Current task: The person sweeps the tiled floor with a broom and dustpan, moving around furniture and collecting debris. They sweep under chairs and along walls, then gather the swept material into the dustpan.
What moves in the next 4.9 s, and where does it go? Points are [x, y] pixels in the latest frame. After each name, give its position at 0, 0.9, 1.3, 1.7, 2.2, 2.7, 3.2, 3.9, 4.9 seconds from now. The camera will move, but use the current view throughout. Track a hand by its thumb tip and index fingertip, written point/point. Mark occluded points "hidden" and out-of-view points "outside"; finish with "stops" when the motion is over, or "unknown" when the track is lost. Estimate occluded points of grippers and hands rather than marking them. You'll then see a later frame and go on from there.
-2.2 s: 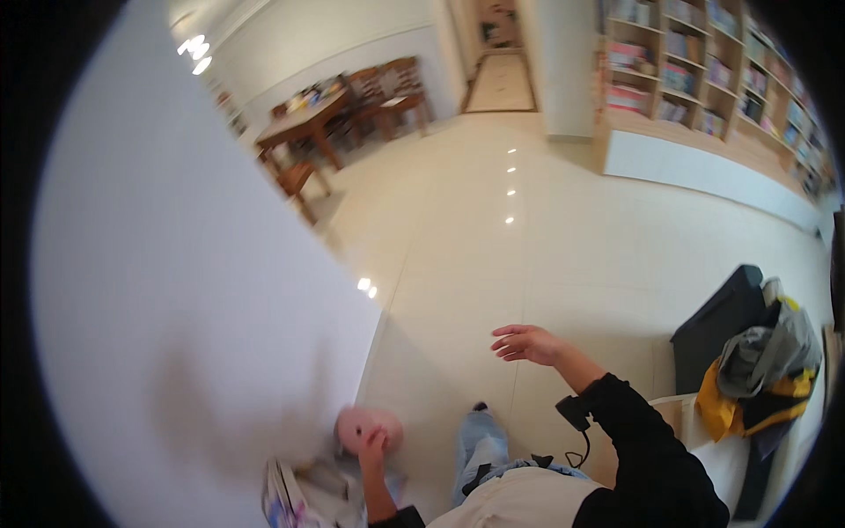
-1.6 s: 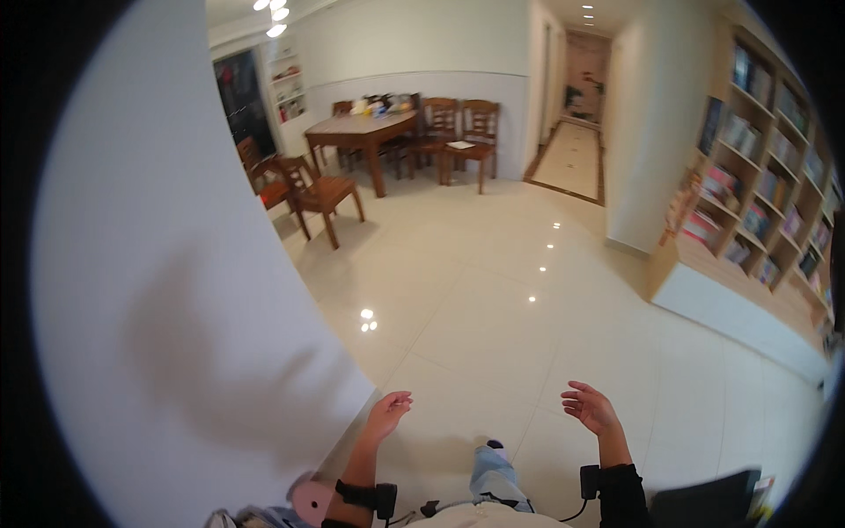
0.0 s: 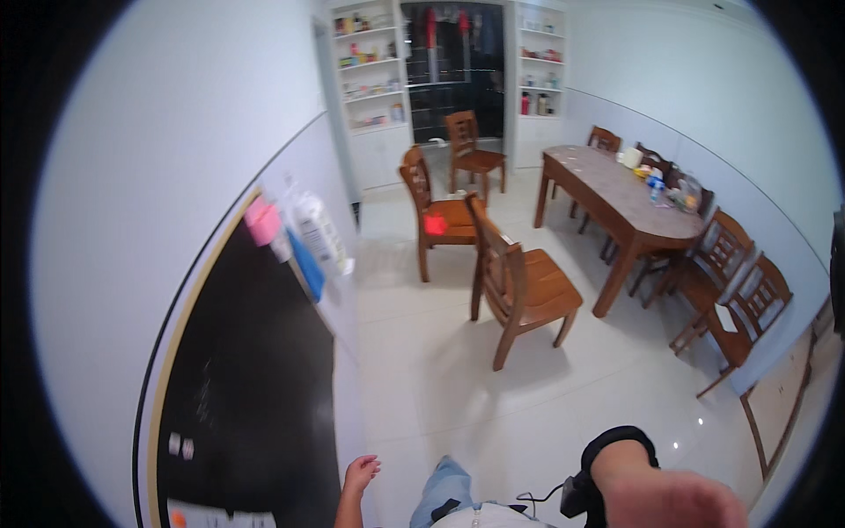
left hand: [376, 461]/[376, 456] [551, 310]/[550, 311] [554, 291]/[554, 291] [549, 297]/[548, 298] [557, 280]/[554, 281] [515, 242]/[499, 229] [511, 280]/[494, 275] [513, 238]/[503, 233] [527, 219]/[526, 222]
right hand: outside [592, 270]/[593, 269] [569, 268]/[570, 266] [556, 278]/[555, 278] [547, 263]/[547, 263] [540, 263]/[541, 265] [565, 260]/[566, 263] [565, 213]/[563, 214] [609, 191]/[609, 192]

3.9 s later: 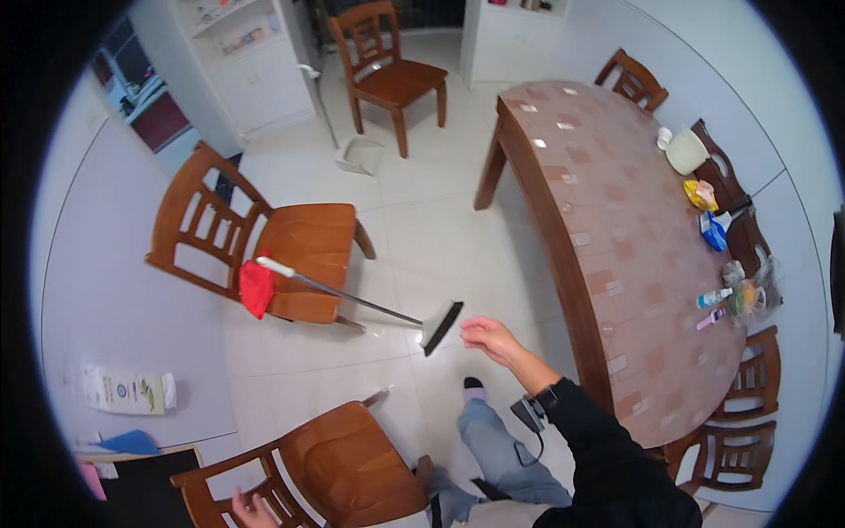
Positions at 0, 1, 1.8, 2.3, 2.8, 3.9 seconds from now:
broom with metal handle and black bristles: [370, 305] [370, 305] [370, 305] [370, 305] [389, 309] [402, 142]
left hand: [255, 494]/[235, 487] [388, 295]/[388, 295] [332, 299]/[321, 287] [308, 321]/[305, 308] [314, 298]/[310, 298] [368, 116]/[370, 120]
right hand: [467, 333]/[464, 328] [646, 204]/[643, 206] [646, 195]/[645, 198] [578, 213]/[575, 212] [472, 188]/[470, 189] [406, 79]/[405, 82]

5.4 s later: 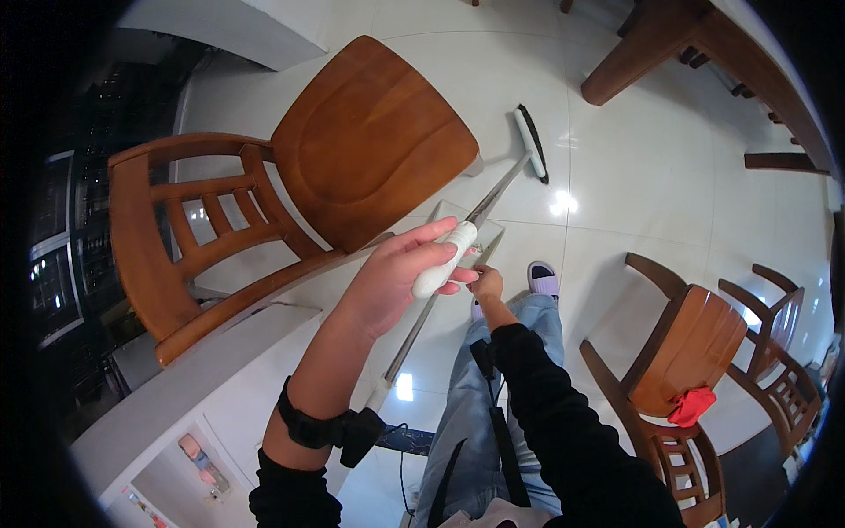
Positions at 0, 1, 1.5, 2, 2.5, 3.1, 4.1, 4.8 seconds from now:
broom with metal handle and black bristles: [495, 194] [528, 207] [554, 164] [659, 238] [653, 170] [737, 286] [702, 312] [700, 301]
long-handled white dustpan: [473, 243] [473, 243] [456, 248] [540, 215] [594, 177] [633, 185] [633, 187] [611, 167]
left hand: [443, 244]/[455, 225] [421, 348]/[411, 304] [391, 403]/[376, 389] [520, 330]/[504, 306] [635, 196]/[628, 174] [717, 160]/[712, 146] [717, 148]/[713, 137] [683, 114]/[680, 104]
right hand: [471, 276]/[472, 266] [520, 257]/[517, 258] [618, 232]/[614, 234] [715, 317]/[712, 313] [718, 239]/[710, 235] [757, 362]/[754, 351] [724, 363]/[721, 365] [737, 365]/[730, 368]

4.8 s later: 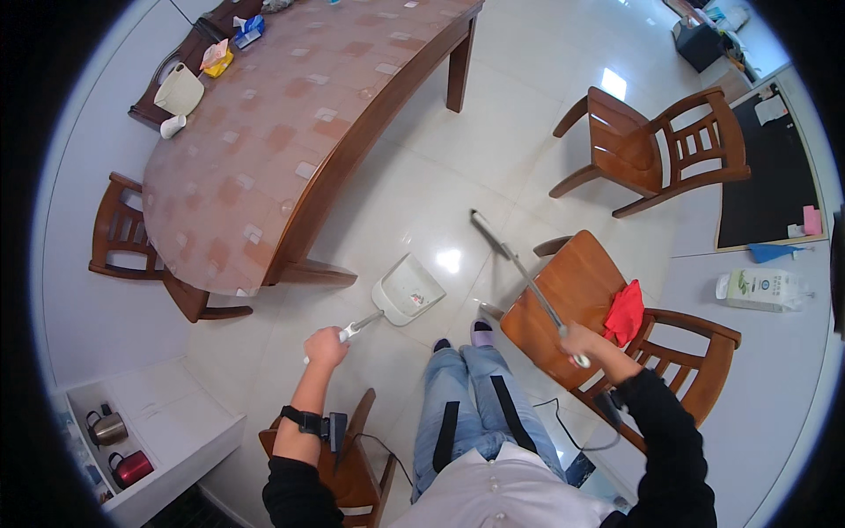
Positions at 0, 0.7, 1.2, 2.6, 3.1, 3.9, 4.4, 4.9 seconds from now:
broom with metal handle and black bristles: [532, 284] [557, 275] [643, 225] [511, 273] [528, 196] [619, 36] [646, 31] [673, 32]
long-handled white dustpan: [405, 293] [427, 263] [490, 181] [484, 176] [485, 167] [535, 60] [567, 34] [611, 26]
left hand: [348, 345]/[342, 337] [352, 321]/[343, 309] [423, 190]/[419, 178] [443, 133]/[447, 130] [427, 128]/[428, 123] [493, 51]/[486, 49] [540, 10]/[533, 10] [590, 1]/[587, 0]
right hand: [565, 345]/[563, 351] [605, 372]/[610, 361] [658, 268]/[657, 275] [482, 312]/[485, 318] [543, 320]/[540, 312] [649, 80]/[648, 81] [654, 47]/[651, 49] [680, 43]/[678, 44]

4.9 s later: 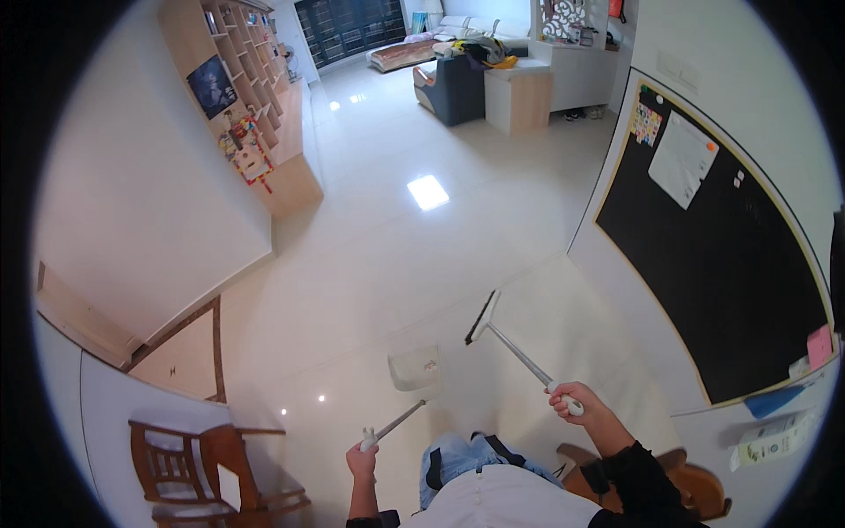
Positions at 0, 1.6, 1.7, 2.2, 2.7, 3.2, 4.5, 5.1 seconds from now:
broom with metal handle and black bristles: [515, 351] [560, 105] [560, 104] [564, 99] [598, 101] [599, 98] [632, 128] [649, 122]
long-handled white dustpan: [416, 371] [523, 119] [525, 118] [542, 107] [562, 99] [575, 98] [597, 106] [594, 116]
left hand: [376, 449]/[370, 444] [494, 119]/[491, 120] [497, 118]/[494, 119] [522, 104]/[518, 105] [540, 91]/[537, 92] [558, 89]/[555, 90] [574, 87]/[572, 89] [564, 89]/[564, 90]
right hand: [555, 394]/[551, 393] [570, 116]/[571, 117] [571, 115]/[572, 116] [572, 103]/[574, 103] [604, 104]/[603, 106] [610, 104]/[608, 106] [632, 132]/[631, 134] [648, 129]/[645, 130]

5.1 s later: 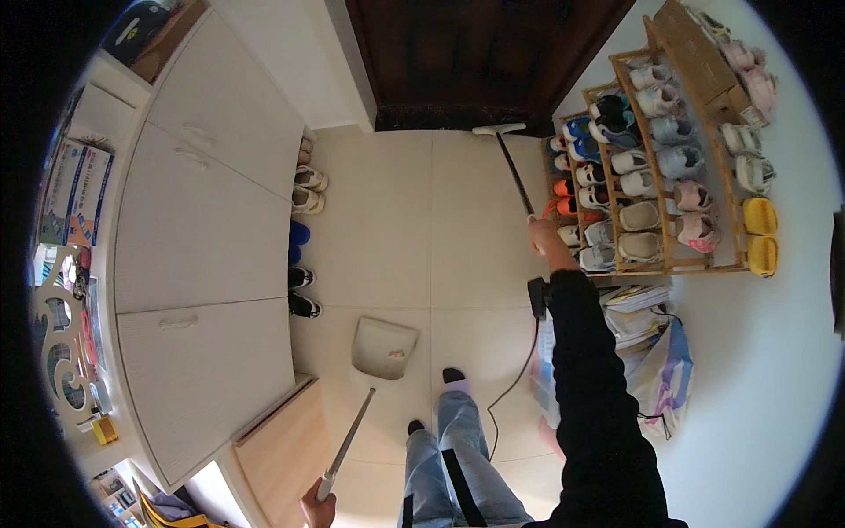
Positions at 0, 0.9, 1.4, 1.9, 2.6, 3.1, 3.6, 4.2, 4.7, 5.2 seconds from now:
broom with metal handle and black bristles: [511, 166] [496, 402] [564, 325] [514, 400] [493, 293] [487, 490] [435, 418] [461, 518] [526, 475] outside
long-handled white dustpan: [383, 351] [380, 400] [377, 408] [376, 410] [362, 456] outside outside outside outside outside
left hand: [326, 488]/[321, 476] [320, 490]/[313, 472] [325, 501]/[320, 485] [333, 509]/[327, 494] outside outside outside outside outside outside
right hand: [534, 221]/[532, 238] [553, 476]/[552, 491] [571, 373]/[575, 369] [591, 469]/[593, 453] [535, 349]/[537, 339] [581, 501]/[577, 486] [489, 426]/[494, 423] [545, 507]/[547, 502] [570, 477]/[571, 478] outside

